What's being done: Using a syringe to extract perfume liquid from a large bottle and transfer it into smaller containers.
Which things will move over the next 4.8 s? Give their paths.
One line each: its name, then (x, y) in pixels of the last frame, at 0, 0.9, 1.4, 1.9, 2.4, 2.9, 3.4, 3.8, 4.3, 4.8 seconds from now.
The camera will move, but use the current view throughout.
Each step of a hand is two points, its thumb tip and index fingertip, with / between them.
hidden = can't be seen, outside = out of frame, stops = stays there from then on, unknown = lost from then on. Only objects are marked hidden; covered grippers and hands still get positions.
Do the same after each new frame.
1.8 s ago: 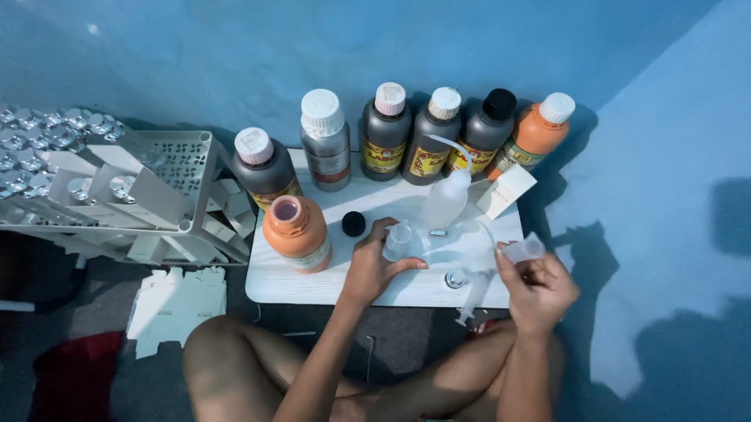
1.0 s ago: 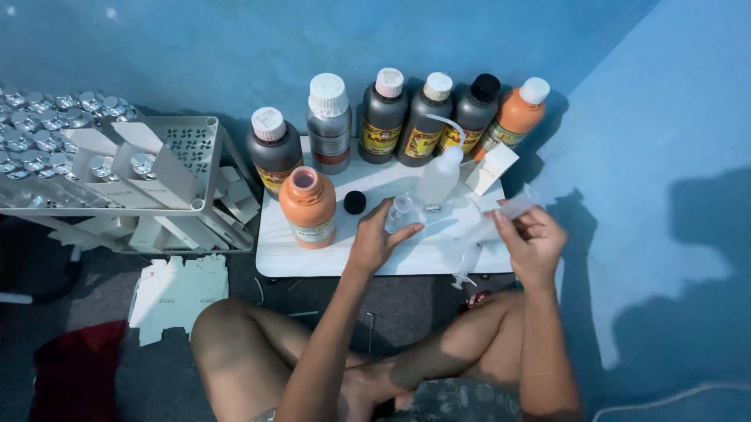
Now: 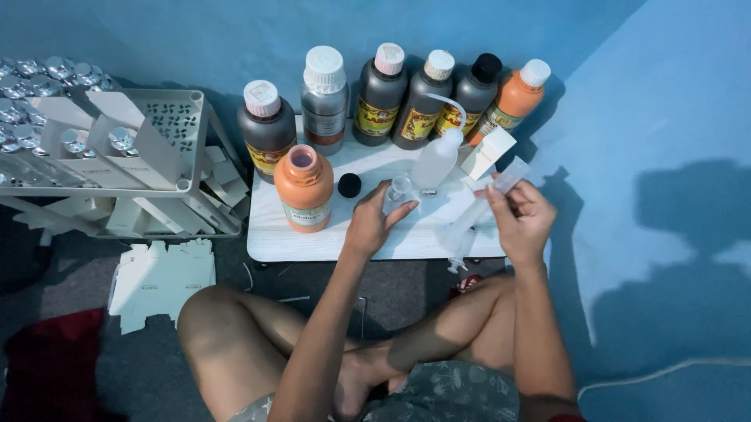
clear plastic measuring cylinder: (487, 199) (482, 197) (478, 184) (447, 176) (447, 185) (450, 186) (438, 184) (432, 183) (430, 181) (436, 184)
right hand: (489, 187)/(493, 191) (486, 183)/(493, 177) (489, 169)/(492, 158) (446, 183)/(442, 164) (439, 189)/(424, 173) (441, 190)/(425, 174) (441, 186)/(429, 174) (402, 205)/(420, 191) (398, 200)/(407, 184) (423, 181)/(421, 170)

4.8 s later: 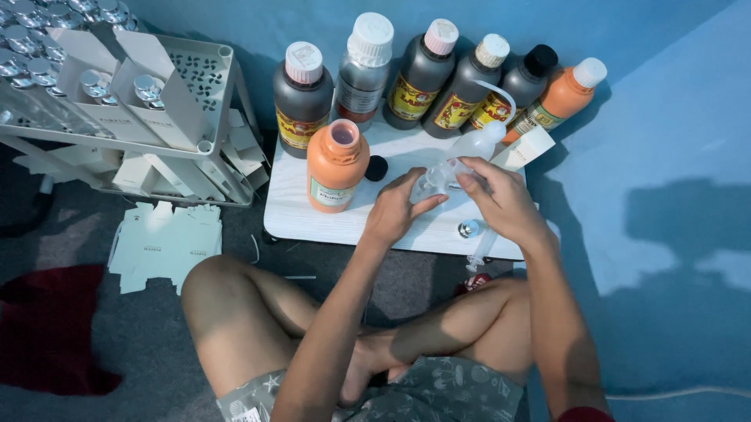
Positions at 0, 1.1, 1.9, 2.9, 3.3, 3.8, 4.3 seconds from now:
clear plastic measuring cylinder: (472, 179) (488, 187) (463, 178) (484, 185) (486, 185) (471, 182) (463, 177)
right hand: (460, 174)/(456, 163) (453, 181)/(447, 161) (435, 197)/(441, 163) (455, 174)/(447, 159) (454, 176)/(449, 161) (446, 183)/(446, 158) (434, 193)/(439, 170)

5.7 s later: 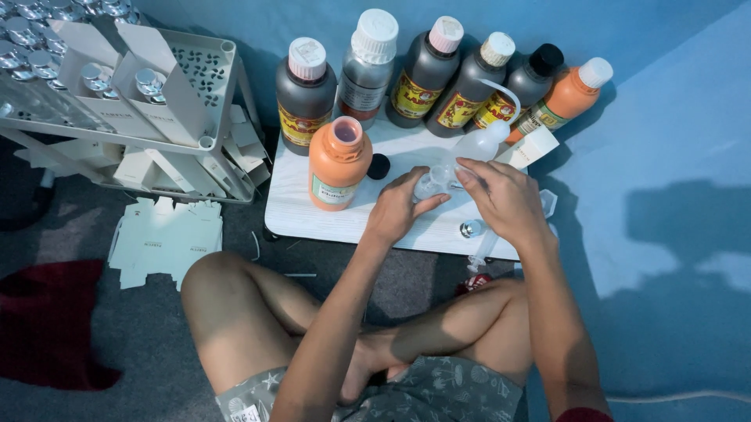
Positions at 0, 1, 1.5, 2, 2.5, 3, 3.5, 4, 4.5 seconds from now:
clear plastic measuring cylinder: (490, 184) (493, 185) (497, 183) (470, 178) (469, 174) (470, 175) (491, 184) (495, 183) (497, 183)
right hand: (459, 171)/(458, 163) (459, 173)/(458, 162) (461, 173)/(462, 161) (443, 187)/(450, 160) (440, 191)/(446, 166) (445, 182)/(450, 168) (458, 172)/(459, 162) stops

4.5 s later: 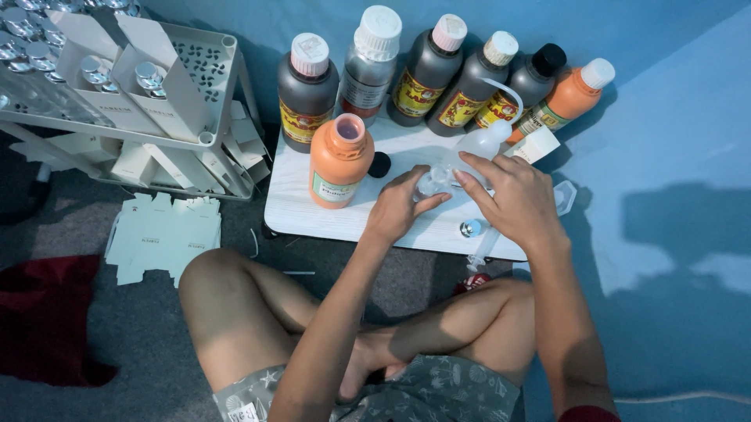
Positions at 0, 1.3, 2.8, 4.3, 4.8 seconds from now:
right hand: (459, 174)/(461, 159) (460, 163)/(469, 162) (520, 171)/(518, 161) (567, 193)/(579, 183) (448, 177)/(505, 138)

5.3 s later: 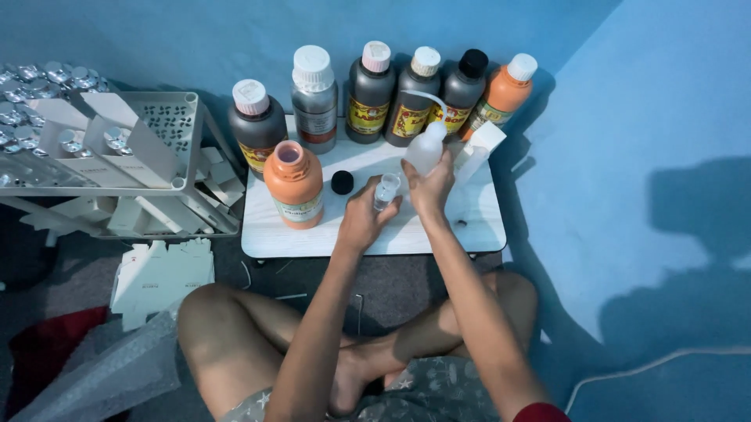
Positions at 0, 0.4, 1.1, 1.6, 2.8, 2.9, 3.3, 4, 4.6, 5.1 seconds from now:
translucent squeeze bottle with curved spout: (425, 151) (452, 120) (553, 205) (544, 208) (527, 206) stops
small clear plastic funnel: (391, 182) (391, 182) (392, 174) (470, 133) (479, 144) stops
left hand: (403, 201)/(390, 181) (401, 200)/(388, 180) (403, 182)/(392, 157) (489, 138)/(479, 109) (384, 183)/(363, 168) (389, 191)/(362, 177) (406, 215)/(371, 174) (398, 212)/(377, 178) stops
right hand: (400, 161)/(440, 141) (417, 142)/(468, 113) (519, 207)/(577, 197) (514, 211)/(561, 196) (497, 219)/(531, 199) (497, 219)/(531, 199) (499, 218)/(532, 201) stops

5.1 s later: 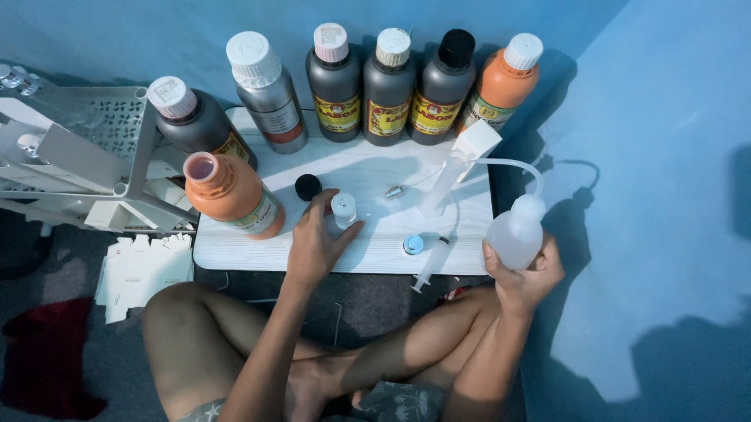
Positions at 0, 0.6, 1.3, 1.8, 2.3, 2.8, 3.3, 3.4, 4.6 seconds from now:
translucent squeeze bottle with curved spout: (516, 234) (516, 236) (516, 236) (516, 235) (520, 233) (538, 266) (434, 212) (483, 245) (506, 250)
left hand: (356, 225)/(337, 190) (356, 225)/(336, 189) (356, 225)/(336, 189) (357, 225)/(336, 188) (356, 225)/(335, 190) (346, 220)/(321, 187) (347, 226)/(325, 196) (351, 230)/(327, 199) (351, 232)/(329, 203)
right hand: (480, 241)/(523, 228) (477, 241)/(524, 226) (479, 242)/(522, 229) (478, 242)/(522, 230) (483, 242)/(525, 227) (503, 266)/(553, 249) (391, 224)/(454, 196) (431, 245)/(495, 229) (471, 255)/(520, 240)

